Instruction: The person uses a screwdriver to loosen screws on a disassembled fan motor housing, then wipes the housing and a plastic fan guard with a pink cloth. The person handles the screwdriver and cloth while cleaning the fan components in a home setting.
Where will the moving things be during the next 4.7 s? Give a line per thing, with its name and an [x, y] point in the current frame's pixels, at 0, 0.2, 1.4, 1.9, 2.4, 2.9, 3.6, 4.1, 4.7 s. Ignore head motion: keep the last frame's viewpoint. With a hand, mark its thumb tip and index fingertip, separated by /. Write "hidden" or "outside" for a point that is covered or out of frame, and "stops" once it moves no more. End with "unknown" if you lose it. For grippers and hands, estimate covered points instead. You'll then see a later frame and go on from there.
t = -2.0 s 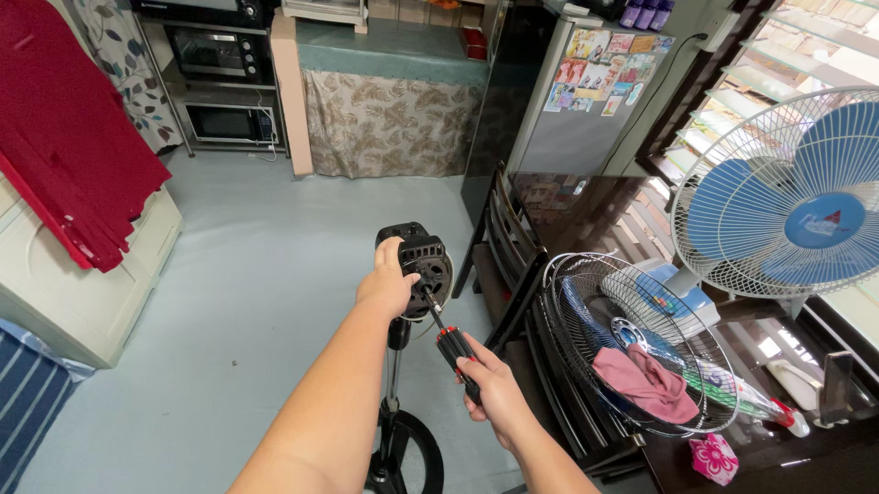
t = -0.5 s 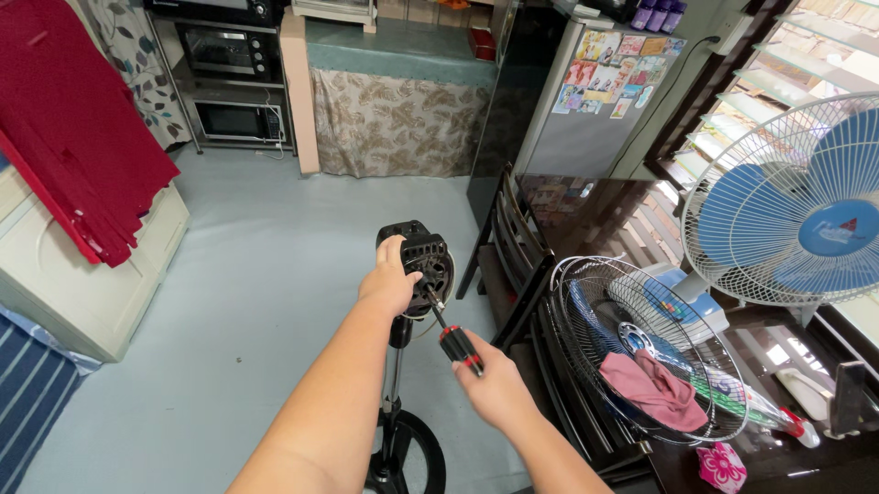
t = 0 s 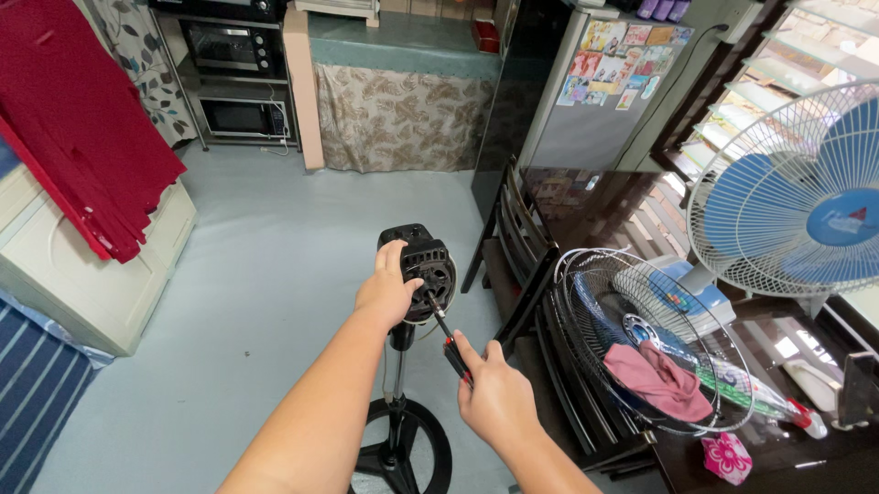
black and red screwdriver: [455, 354] [458, 383] [458, 426] [463, 420] [463, 417] [466, 414] stops
left hand: [418, 283]/[400, 245] [420, 301]/[402, 261] [442, 368]/[449, 368] [448, 366]/[447, 371] [451, 363]/[448, 366] [450, 364]/[450, 371] [449, 362]/[450, 364] [447, 362]/[452, 365] [454, 366]/[460, 369]
right hand: [463, 384]/[455, 329] [466, 418]/[458, 354] [479, 441]/[449, 449] [462, 458]/[472, 419] [464, 450]/[475, 397] [468, 445]/[482, 401] [467, 438]/[471, 416] [471, 454]/[482, 394] [474, 448]/[491, 389]

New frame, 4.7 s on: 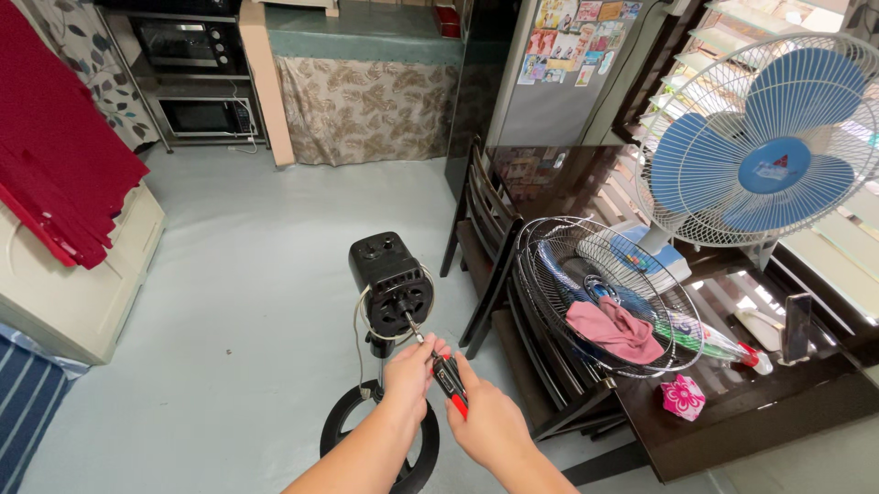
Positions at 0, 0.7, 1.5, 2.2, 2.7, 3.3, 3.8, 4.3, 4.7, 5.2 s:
black and red screwdriver: [446, 376] [447, 379] [448, 391] [448, 388] [461, 393] [465, 398] [415, 400] [380, 284] stops
left hand: [430, 338]/[436, 340] [430, 341]/[437, 343] [420, 338]/[432, 334] [417, 336]/[420, 331] [403, 326]/[398, 327] [402, 324]/[396, 322] [381, 346]/[393, 346] [413, 285]/[402, 265] [409, 289]/[399, 268] [412, 294]/[401, 272]
right hand: [450, 407]/[463, 352] [442, 406]/[454, 357] [458, 385]/[447, 398] [445, 411]/[453, 378] [462, 418]/[470, 386] [467, 422]/[472, 397] [435, 389]/[427, 386] [421, 318]/[404, 326] [418, 322]/[412, 326] [424, 326]/[424, 333]

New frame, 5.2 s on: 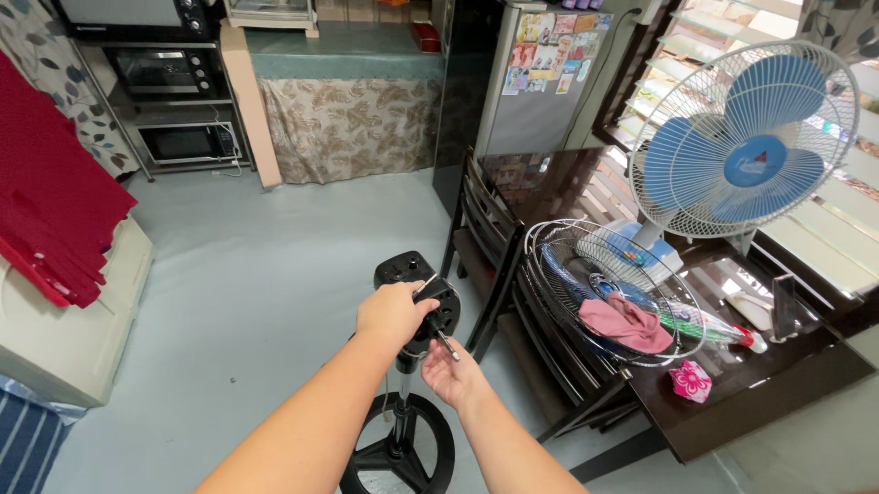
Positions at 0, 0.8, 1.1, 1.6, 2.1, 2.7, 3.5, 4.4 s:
black and red screwdriver: [407, 303] [406, 305] [403, 305] [403, 308] [402, 307] [400, 311] [441, 350] [641, 283]
left hand: [437, 306]/[422, 285] [435, 306]/[423, 285] [434, 307]/[422, 287] [434, 307]/[421, 288] [432, 309]/[417, 289] [430, 309]/[415, 290] [477, 281]/[464, 276] [596, 238]/[604, 252]
right hand: [442, 336]/[443, 343] [443, 336]/[434, 345] [439, 337]/[440, 343] [438, 337]/[438, 341] [435, 338]/[435, 343] [435, 336]/[432, 341] [511, 327]/[500, 329] [671, 291]/[667, 289]

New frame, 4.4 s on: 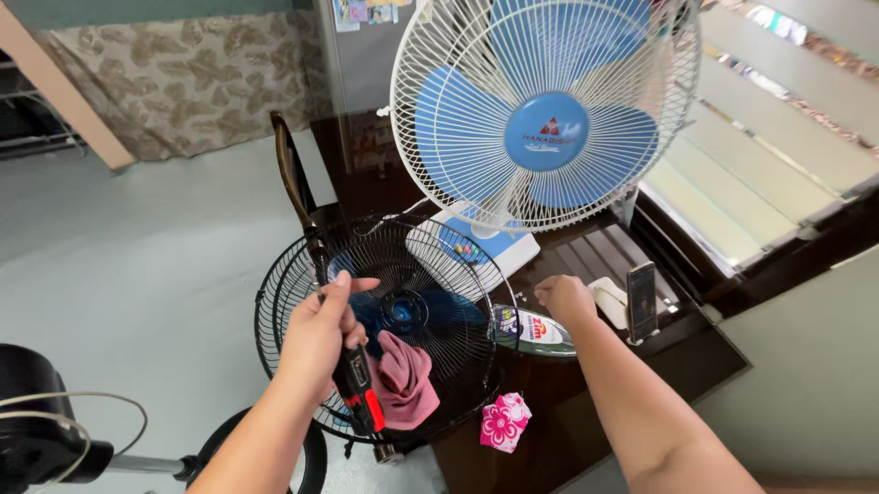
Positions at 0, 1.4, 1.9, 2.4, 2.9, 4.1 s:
black and red screwdriver: [354, 377] [142, 428] [233, 363] [482, 323] [470, 369] [470, 369]
thin grey cord: [117, 402] [117, 402] [117, 402] [117, 402] [117, 402] outside
left hand: [342, 277]/[371, 290] [101, 323]/[174, 325] outside outside outside [28, 487]/[47, 493]
right hand: [539, 293]/[538, 288] [187, 476]/[199, 413] [235, 378]/[262, 348] [479, 333]/[502, 312] [366, 321]/[362, 302] [125, 392]/[110, 391]

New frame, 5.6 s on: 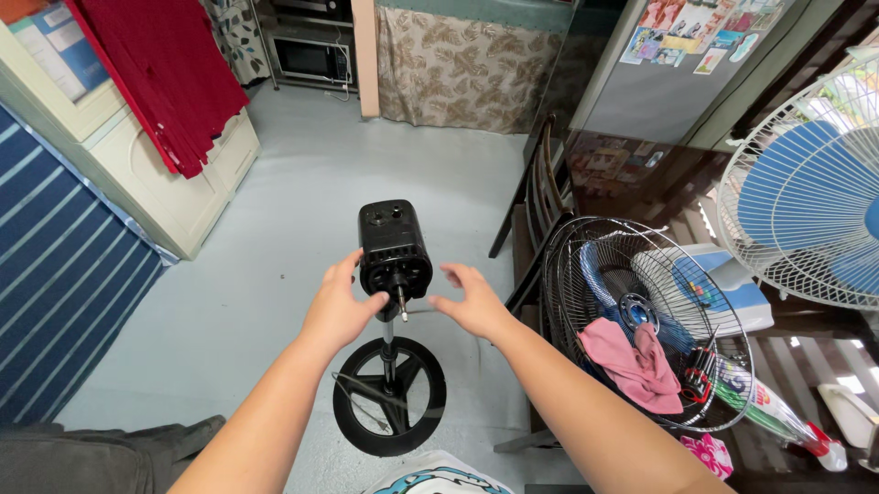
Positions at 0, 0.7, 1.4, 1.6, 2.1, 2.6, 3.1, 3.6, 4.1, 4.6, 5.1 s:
black slotted plastic motor cover: [396, 273] [396, 270] [399, 273] [396, 276] [399, 283] [401, 277] [401, 284] [413, 333] [514, 315] [543, 300] [479, 303]
left hand: [385, 299]/[357, 247] [404, 338]/[360, 244] [373, 258]/[341, 243] [356, 242]/[385, 266] [365, 248]/[389, 266] [371, 238]/[401, 269] [372, 254]/[399, 278] [389, 313]/[378, 313] [375, 299]/[412, 314] [502, 342]/[476, 280] [458, 299]/[463, 286]
right hand: [432, 304]/[441, 263] [408, 332]/[420, 231] [397, 328]/[420, 237] [397, 329]/[423, 241] [398, 341]/[426, 257] [396, 331]/[429, 240] [397, 331]/[429, 252] [424, 359]/[436, 312] [548, 336]/[537, 322] [572, 326]/[565, 305] [573, 321]/[577, 290]

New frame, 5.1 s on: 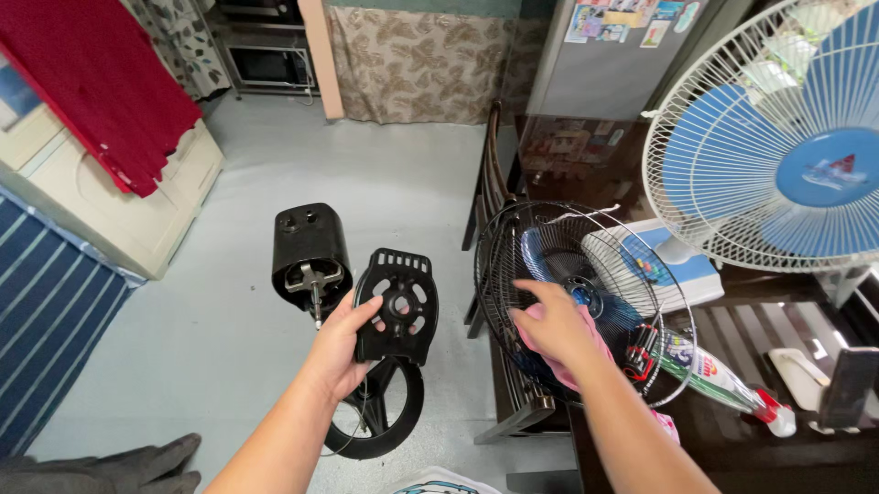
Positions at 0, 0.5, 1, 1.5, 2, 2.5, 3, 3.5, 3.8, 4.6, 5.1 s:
pink cloth: [570, 340] [556, 297] [288, 304] [258, 294] [223, 278] [188, 320] [268, 333] [251, 337] [279, 305] [289, 306] [286, 298]
black slotted plastic motor cover: [397, 306] [359, 310] [274, 345] [228, 348] [212, 340] [207, 318] [154, 311] [196, 320] [193, 326] [200, 341] [207, 351]
left hand: [378, 303]/[386, 289] [311, 283]/[351, 276] [246, 315]/[279, 280] [186, 312]/[273, 292] [128, 308]/[244, 285] [143, 320]/[221, 276] [50, 308]/[175, 265] [103, 305]/[224, 274] [101, 298]/[225, 281] [110, 320]/[215, 299] [127, 333]/[227, 310]
right hand: [513, 315]/[517, 283] [553, 296]/[557, 292] [280, 322]/[282, 293] [233, 321]/[255, 311] [212, 298]/[202, 263] [178, 366]/[152, 308] [260, 379]/[229, 346] [245, 372]/[200, 354] [272, 332]/[238, 318] [281, 330]/[236, 317] [269, 319]/[247, 302]

